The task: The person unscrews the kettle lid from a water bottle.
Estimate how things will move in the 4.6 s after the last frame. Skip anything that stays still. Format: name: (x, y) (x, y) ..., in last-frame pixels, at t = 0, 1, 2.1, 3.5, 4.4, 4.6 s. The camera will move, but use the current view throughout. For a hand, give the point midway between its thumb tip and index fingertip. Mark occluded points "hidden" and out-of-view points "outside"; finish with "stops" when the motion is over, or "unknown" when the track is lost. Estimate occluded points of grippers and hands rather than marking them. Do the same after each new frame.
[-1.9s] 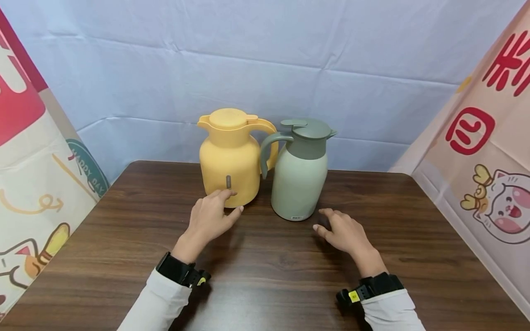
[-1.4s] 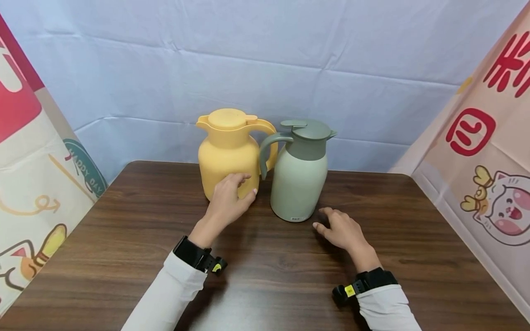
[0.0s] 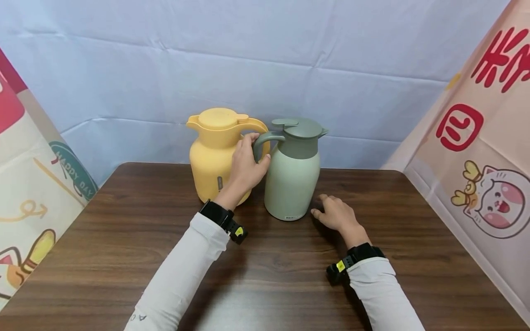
green thermos kettle: (291, 177) (291, 178) (287, 186) (272, 206) (259, 224) (255, 227)
green kettle lid with white stopper: (301, 129) (301, 130) (296, 137) (279, 153) (264, 170) (259, 173)
left hand: (269, 145) (270, 154) (263, 163) (241, 182) (220, 199) (215, 203)
right hand: (321, 203) (322, 203) (320, 210) (306, 234) (299, 242) (297, 244)

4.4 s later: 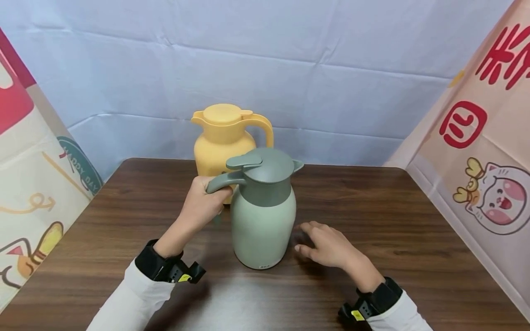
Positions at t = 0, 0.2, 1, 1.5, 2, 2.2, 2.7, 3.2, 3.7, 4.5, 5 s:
left hand: (225, 194) (220, 197) (221, 199) (227, 201) (225, 203) (224, 205) stops
right hand: (302, 237) (300, 239) (299, 238) (301, 234) (305, 220) (308, 212) (308, 199) (301, 188) (280, 169) (251, 168) (255, 175)

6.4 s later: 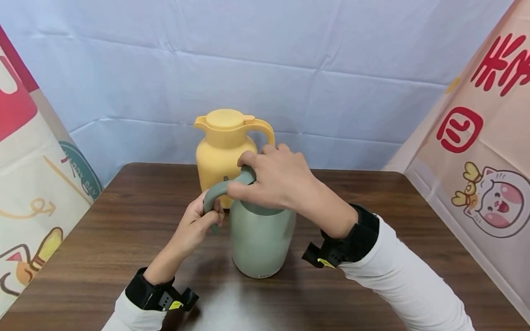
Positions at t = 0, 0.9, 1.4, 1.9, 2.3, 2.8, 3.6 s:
right hand: (245, 177) (263, 198) (287, 196) (290, 189) (298, 186) (308, 160) (280, 149)

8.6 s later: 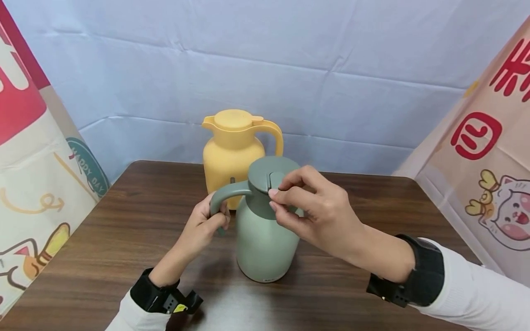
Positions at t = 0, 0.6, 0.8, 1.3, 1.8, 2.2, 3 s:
right hand: (281, 201) (308, 192) (319, 184) (320, 175) (320, 173) (314, 177) (296, 176)

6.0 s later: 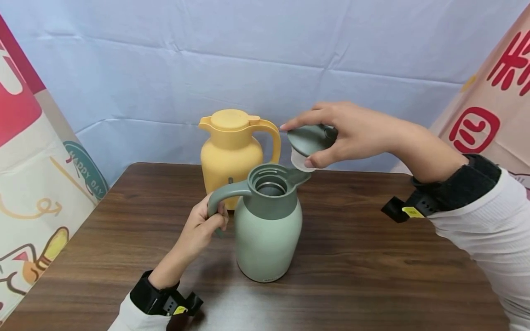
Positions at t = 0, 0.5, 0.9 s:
green kettle lid with white stopper: (308, 145) (321, 154) (324, 169)
right hand: (301, 148) (313, 156) (317, 172)

